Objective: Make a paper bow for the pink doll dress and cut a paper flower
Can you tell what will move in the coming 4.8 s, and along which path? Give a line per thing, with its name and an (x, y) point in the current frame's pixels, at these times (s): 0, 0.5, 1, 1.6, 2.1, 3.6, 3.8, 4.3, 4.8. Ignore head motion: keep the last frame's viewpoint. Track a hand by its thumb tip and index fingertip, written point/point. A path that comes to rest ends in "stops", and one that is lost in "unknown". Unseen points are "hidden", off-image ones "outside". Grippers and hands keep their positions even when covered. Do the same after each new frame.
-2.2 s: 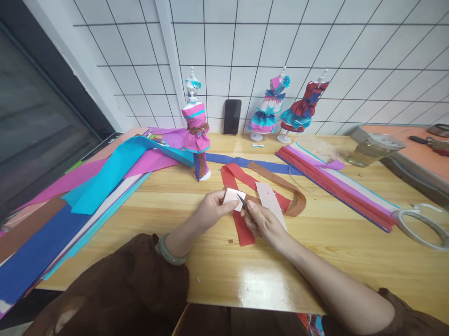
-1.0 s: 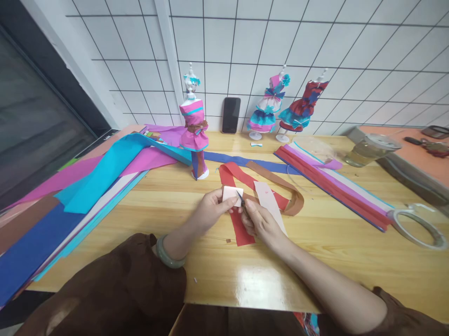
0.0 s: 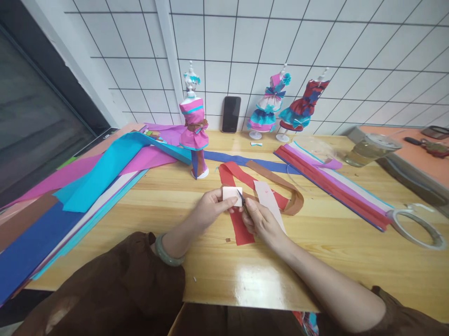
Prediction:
left hand: (238, 199)/(243, 197) (238, 199)/(242, 198) (237, 201)/(240, 201) (236, 203)/(239, 204) (236, 204)/(240, 205) (236, 203)/(239, 206) (236, 203)/(239, 206) (235, 202)/(236, 206) (235, 200)/(233, 205)

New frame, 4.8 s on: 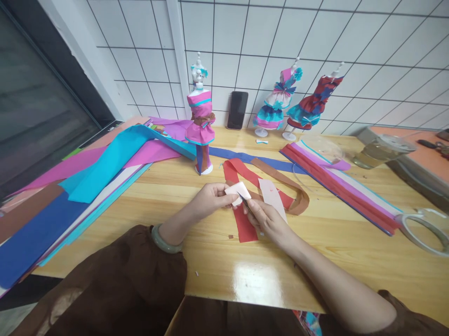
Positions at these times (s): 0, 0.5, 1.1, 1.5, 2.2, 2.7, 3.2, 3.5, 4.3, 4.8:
small folded pale pink paper: (238, 192) (238, 193) (237, 194) (237, 195) (239, 198) (238, 199) stops
left hand: (240, 197)/(238, 201) (239, 197)/(239, 200) (239, 196)/(236, 199) (240, 198)/(235, 201) (242, 201)/(246, 196) (241, 202)/(245, 198) (242, 199)/(244, 198) (241, 200)/(237, 203) stops
right hand: (248, 201)/(246, 215) (248, 200)/(246, 215) (248, 201)/(244, 215) (248, 201)/(245, 215) (250, 201)/(249, 217) (249, 201)/(253, 221) stops

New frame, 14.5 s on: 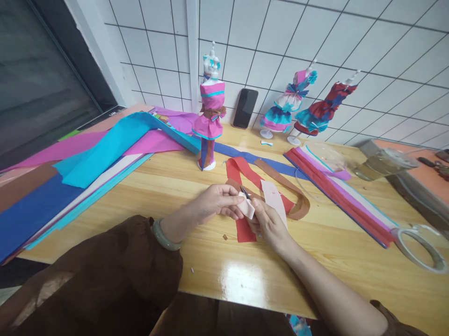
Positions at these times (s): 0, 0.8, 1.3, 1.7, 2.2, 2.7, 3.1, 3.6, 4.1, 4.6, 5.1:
small folded pale pink paper: (246, 206) (243, 209) (243, 212) (242, 212) (241, 210) (241, 224) (242, 215) (242, 209) (240, 207) (239, 214) (237, 202)
black thread snips: (248, 197) (249, 200) (249, 203) (249, 202) (250, 200) (257, 204) (261, 196) (263, 198) (260, 201) (261, 200) (264, 197)
left hand: (246, 200)/(241, 203) (246, 199)/(241, 203) (247, 203)/(240, 207) (246, 202)/(241, 206) (244, 199)/(239, 204) (246, 215)/(236, 219) (245, 208)/(241, 212) (245, 208)/(241, 212) (243, 204)/(238, 209) (244, 213)/(238, 216) (246, 204)/(242, 211)
right hand: (252, 200)/(251, 216) (252, 203)/(256, 218) (251, 204)/(255, 222) (251, 204)/(257, 222) (256, 201)/(260, 219) (243, 211)/(244, 213) (254, 198)/(261, 215) (250, 202)/(257, 215) (245, 207)/(252, 218) (248, 205)/(254, 217) (249, 201)/(252, 210)

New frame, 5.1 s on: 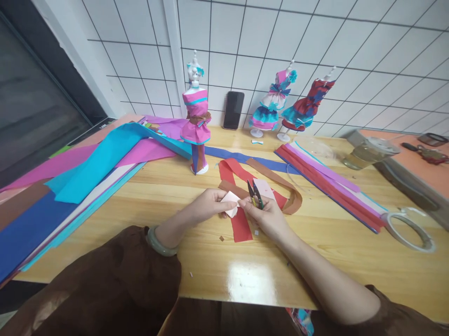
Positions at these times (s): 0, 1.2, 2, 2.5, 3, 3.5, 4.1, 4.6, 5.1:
black thread snips: (255, 196) (245, 205) (245, 203) stops
left hand: (238, 205)/(235, 212) (237, 195)/(239, 204) (237, 196)/(240, 200) (237, 196)/(242, 198) (237, 196)/(242, 198) (237, 196)/(241, 199) (237, 198)/(241, 201) stops
right hand: (240, 201)/(245, 209) (246, 198)/(239, 211) (247, 196)/(241, 213) (247, 195)/(241, 212) (248, 195)/(242, 211) (248, 195)/(243, 212) (247, 197)/(241, 212) stops

